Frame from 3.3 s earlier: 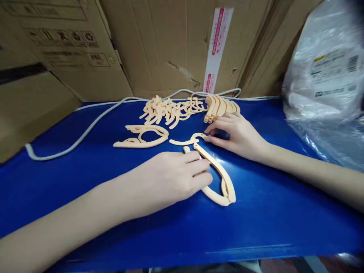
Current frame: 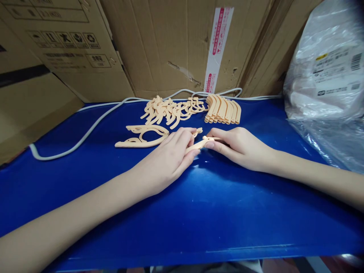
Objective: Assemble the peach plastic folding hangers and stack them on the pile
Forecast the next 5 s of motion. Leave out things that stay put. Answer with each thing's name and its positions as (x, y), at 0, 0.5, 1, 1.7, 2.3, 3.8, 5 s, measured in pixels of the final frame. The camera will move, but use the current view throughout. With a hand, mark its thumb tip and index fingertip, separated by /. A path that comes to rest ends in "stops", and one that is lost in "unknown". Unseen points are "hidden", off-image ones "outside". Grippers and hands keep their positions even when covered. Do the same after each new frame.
peach plastic folding hanger: (194, 146) (196, 145) (199, 145) (200, 148) (200, 149) (194, 165) (194, 157)
small peach hanger clip: (212, 139) (216, 138) (214, 141) (221, 146) (222, 147) hidden hidden
left hand: (198, 149)/(194, 153) (198, 149)/(194, 156) (199, 151)/(197, 155) (198, 153)/(200, 152) (198, 154)/(198, 154) (194, 150)/(197, 139) (172, 149)/(194, 143)
right hand: (204, 145)/(210, 149) (204, 142)/(214, 150) (208, 146)/(219, 144) (208, 148)/(214, 147) (208, 151)/(216, 149) (211, 194)/(207, 163) (210, 148)/(207, 152)

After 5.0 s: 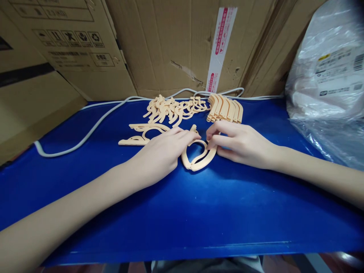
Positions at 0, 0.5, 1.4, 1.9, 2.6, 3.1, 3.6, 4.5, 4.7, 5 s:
peach plastic folding hanger: (198, 154) (204, 155) (210, 157) (204, 155) (200, 142) (200, 143) (192, 130) (151, 129) stops
left hand: (177, 146)/(198, 141) (189, 145)/(198, 145) (200, 160)/(208, 139) (202, 172)/(202, 136) (197, 162)/(201, 123) (198, 164)/(201, 124) (188, 143)/(192, 115) (150, 141)/(155, 120) stops
right hand: (214, 145)/(210, 150) (212, 141)/(207, 140) (217, 142)/(205, 147) (213, 140)/(208, 139) (212, 137)/(214, 144) (211, 139)/(217, 146) (227, 110)/(212, 137) (208, 140)/(204, 147) stops

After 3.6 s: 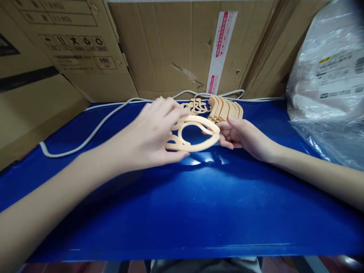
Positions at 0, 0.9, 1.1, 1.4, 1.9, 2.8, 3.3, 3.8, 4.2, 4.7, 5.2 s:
peach plastic folding hanger: (191, 134) (152, 132) (152, 132) (151, 132) (152, 133) (149, 134) stops
left hand: (187, 147)/(191, 119) (150, 144)/(155, 123) (150, 144)/(154, 124) (149, 145)/(153, 123) (152, 144)/(156, 125) (138, 122)/(138, 112) (138, 126)/(137, 120) (134, 126)/(135, 119) (126, 124)/(131, 122) (127, 124)/(130, 124) (134, 127)/(137, 123)
right hand: (224, 115)/(210, 141) (207, 144)/(203, 150) (207, 145)/(203, 151) (207, 146)/(204, 151) stops

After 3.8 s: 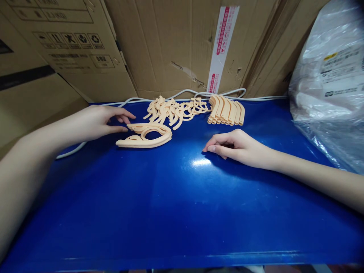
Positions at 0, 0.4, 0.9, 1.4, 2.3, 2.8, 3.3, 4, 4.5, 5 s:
left hand: (132, 127)/(133, 119) (124, 125)/(129, 122) (125, 125)/(128, 124) (132, 127)/(135, 124) (128, 127)/(133, 122) (126, 122)/(123, 118) (125, 145)/(116, 144) (128, 145)/(118, 145) (122, 148)/(123, 131) (137, 146)/(140, 107)

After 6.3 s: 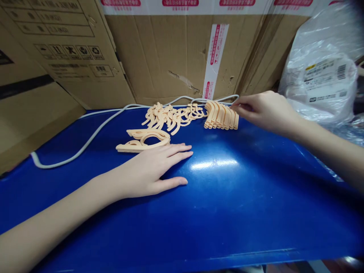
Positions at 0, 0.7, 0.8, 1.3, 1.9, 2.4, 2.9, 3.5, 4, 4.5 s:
pair of peach hanger arms: (234, 118) (234, 119) (234, 119) (240, 120) (233, 168) (200, 178) (201, 176) (198, 172) (195, 175) (196, 176)
left hand: (187, 181)/(193, 155) (186, 178)/(194, 156) (186, 178)/(194, 156) (185, 178)/(194, 157) (190, 185)/(196, 157) (188, 183)/(190, 172) (189, 178)/(189, 168) (186, 178)/(185, 167) (183, 182)/(182, 172) (184, 182)/(181, 174)
right hand: (236, 111)/(234, 111) (238, 119)/(235, 118) (237, 119)/(236, 118) (234, 114)/(246, 108) (237, 173)/(243, 170) (207, 165)/(205, 167) (210, 147)/(218, 156) (203, 113)/(199, 118) (192, 110)/(195, 110) (195, 111)/(198, 113)

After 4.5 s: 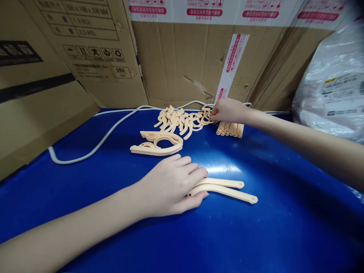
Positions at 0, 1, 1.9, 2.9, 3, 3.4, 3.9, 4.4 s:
pair of peach hanger arms: (219, 187) (219, 183) (219, 178) stops
curved peach hanger hook: (209, 119) (232, 153) stops
left hand: (207, 192)/(202, 182) (209, 189)/(197, 189) (211, 180)/(207, 177) (215, 185)/(210, 178) (218, 180)/(208, 168) (174, 113)/(159, 116) (181, 118)/(170, 118) (179, 115)/(169, 119)
right hand: (211, 117)/(214, 119) (239, 165)/(242, 168) (240, 192)/(233, 173) (243, 191)/(243, 174) (248, 191)/(245, 170) (256, 177)/(255, 168) (256, 174)/(255, 169) (256, 176)/(254, 172)

